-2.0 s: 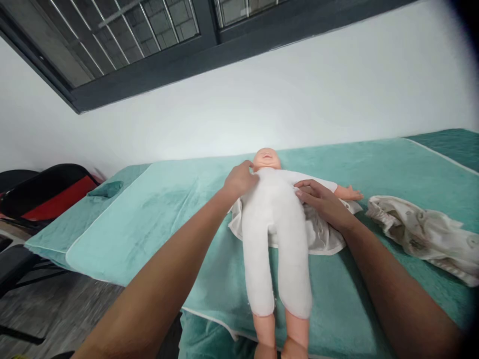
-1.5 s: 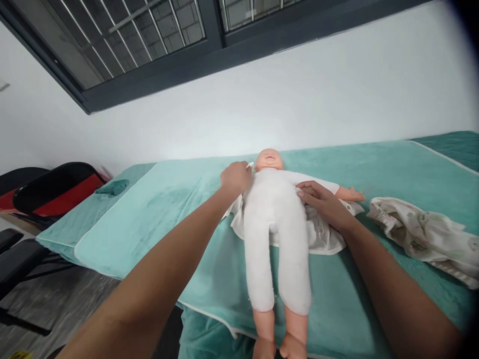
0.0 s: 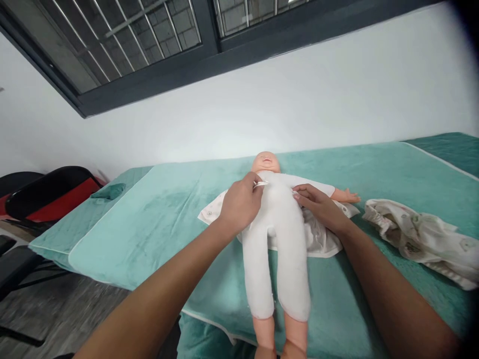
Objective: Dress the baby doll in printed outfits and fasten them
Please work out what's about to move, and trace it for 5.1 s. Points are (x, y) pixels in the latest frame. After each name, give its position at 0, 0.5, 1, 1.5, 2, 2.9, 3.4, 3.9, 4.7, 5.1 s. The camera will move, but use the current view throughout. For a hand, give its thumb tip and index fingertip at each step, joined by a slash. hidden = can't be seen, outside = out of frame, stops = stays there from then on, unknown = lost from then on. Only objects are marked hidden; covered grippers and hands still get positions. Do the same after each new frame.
baby doll with white cloth body: (272, 216) (274, 215) (278, 210) (270, 212) (268, 211) (259, 211) (263, 214) (260, 207) stops
white printed baby shirt: (314, 230) (264, 218) (263, 212) (301, 217) (299, 216) (300, 212) (297, 210) (269, 201) (265, 206) (263, 206)
left hand: (259, 185)/(262, 186) (275, 178)/(272, 171) (301, 162)/(303, 163) (301, 174)/(306, 168) (290, 172)/(299, 168) (280, 176)/(289, 176) (306, 180)/(307, 174) (264, 167)/(264, 164) (260, 171)/(267, 170) (232, 210)/(236, 207)
right hand: (292, 194)/(292, 193) (294, 194)/(292, 191) (296, 191)/(297, 188) (318, 186)/(323, 180) (311, 188)/(316, 190) (332, 176)/(338, 179) (316, 188)/(309, 171) (324, 225)/(297, 215) (303, 188)/(297, 192) (293, 194)/(294, 204)

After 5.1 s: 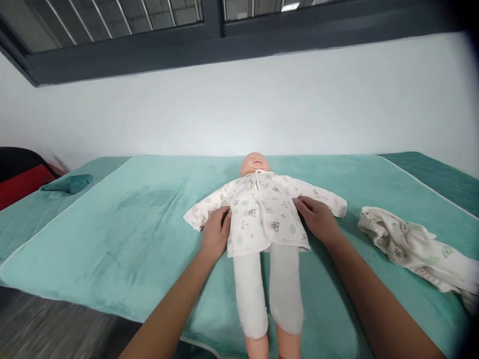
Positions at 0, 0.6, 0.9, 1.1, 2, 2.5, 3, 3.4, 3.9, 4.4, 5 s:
baby doll with white cloth body: (263, 221) (263, 221) (263, 221) (263, 221) (262, 210) stops
white printed baby shirt: (262, 210) (262, 195) stops
left hand: (229, 214)/(232, 210) (231, 193)/(233, 187) (213, 199)/(212, 184) (204, 199)/(204, 183) (188, 196)/(192, 188) (188, 197)/(194, 192) unknown
right hand: (294, 199)/(293, 209) (303, 185)/(295, 183) (322, 186)/(327, 178) (320, 188)/(326, 178) (324, 192)/(335, 184) unknown

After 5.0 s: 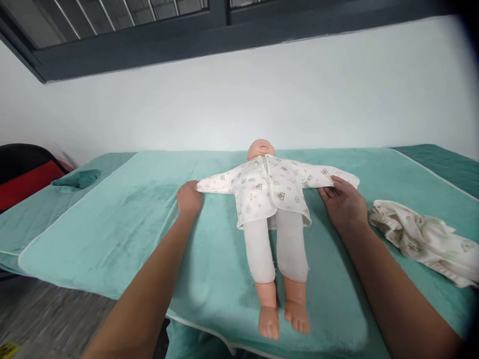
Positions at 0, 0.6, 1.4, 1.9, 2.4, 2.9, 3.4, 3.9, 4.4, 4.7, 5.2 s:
baby doll with white cloth body: (271, 202) (270, 200) (276, 213) stops
white printed baby shirt: (269, 188) (269, 188) (280, 223) stops
white printed baby pants: (425, 240) (417, 245) (407, 251) (338, 295) hidden hidden hidden outside (275, 336) outside (276, 326)
left hand: (194, 191)/(201, 186) (192, 197)/(197, 185) (352, 258)/(340, 212) (342, 257)/(318, 221) unknown

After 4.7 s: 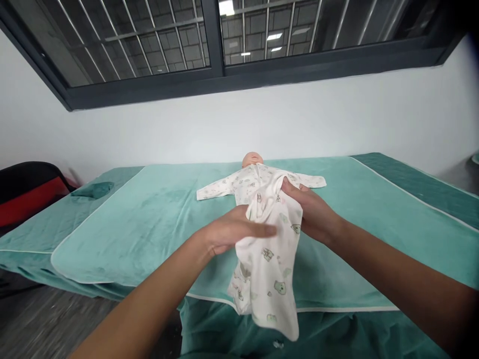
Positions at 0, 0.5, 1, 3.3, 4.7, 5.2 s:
white printed baby pants: (269, 251) (266, 261) (274, 292) (255, 219) (253, 199) (255, 208)
left hand: (275, 219)/(280, 212) (277, 227)/(276, 224) (285, 263)/(286, 270) (249, 191)/(256, 189) (247, 177)/(250, 185) (247, 176)/(247, 183)
right hand: (280, 178)/(262, 179) (279, 233)/(269, 236) (286, 258)/(276, 261) (274, 195)/(275, 192) (259, 174)/(266, 177) (247, 192)/(254, 193)

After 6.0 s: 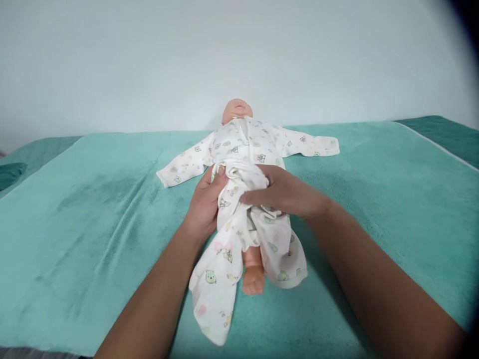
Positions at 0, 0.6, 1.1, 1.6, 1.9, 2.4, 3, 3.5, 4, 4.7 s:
white printed baby pants: (249, 227) (254, 220) (257, 216) (254, 215) (257, 213) (256, 221) (263, 221) (268, 252) (276, 273) (265, 268)
left hand: (227, 167)/(237, 168) (237, 178)/(237, 166) (253, 197)/(252, 187) (234, 175)/(238, 169) (249, 193)/(253, 183) (245, 190)/(249, 183) (248, 196)/(253, 192) (257, 246)/(259, 247) unknown
right hand: (244, 197)/(240, 188) (245, 209)/(238, 196) (251, 170)/(245, 165) (249, 191)/(240, 179) (249, 174)/(245, 167) (252, 216)/(245, 208) (247, 194)/(245, 183) (245, 218)/(256, 215) (260, 230)/(260, 218) (264, 233)/(262, 228)

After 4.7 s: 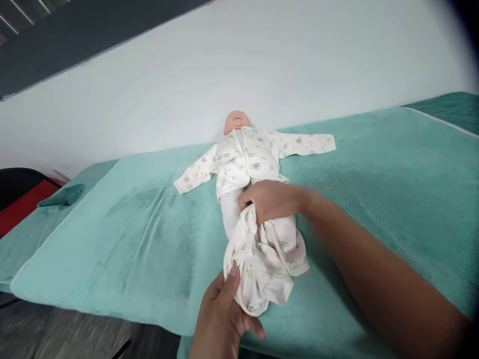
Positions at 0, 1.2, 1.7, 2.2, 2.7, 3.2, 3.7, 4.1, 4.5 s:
white printed baby shirt: (246, 158) (246, 158) (243, 154) (240, 155) (240, 154) (211, 166) (206, 167) stops
white printed baby pants: (263, 254) (251, 214) (258, 220) (258, 220) (258, 220) (258, 220) (259, 222) stops
left hand: (246, 261)/(251, 263) (218, 170)/(212, 184) (232, 195)/(231, 180) (232, 181)/(232, 178) (230, 173)/(228, 171) (187, 184)/(176, 179) (231, 195)/(232, 196) (228, 198)/(230, 208) (231, 209)/(228, 210)
right hand: (257, 222)/(255, 218) (244, 190)/(252, 187) (254, 175)/(255, 168) (255, 169)/(257, 163) (262, 160)/(262, 162) (315, 161)/(321, 159) (266, 190)/(272, 190) (273, 192)/(279, 190) (266, 175)/(276, 176)

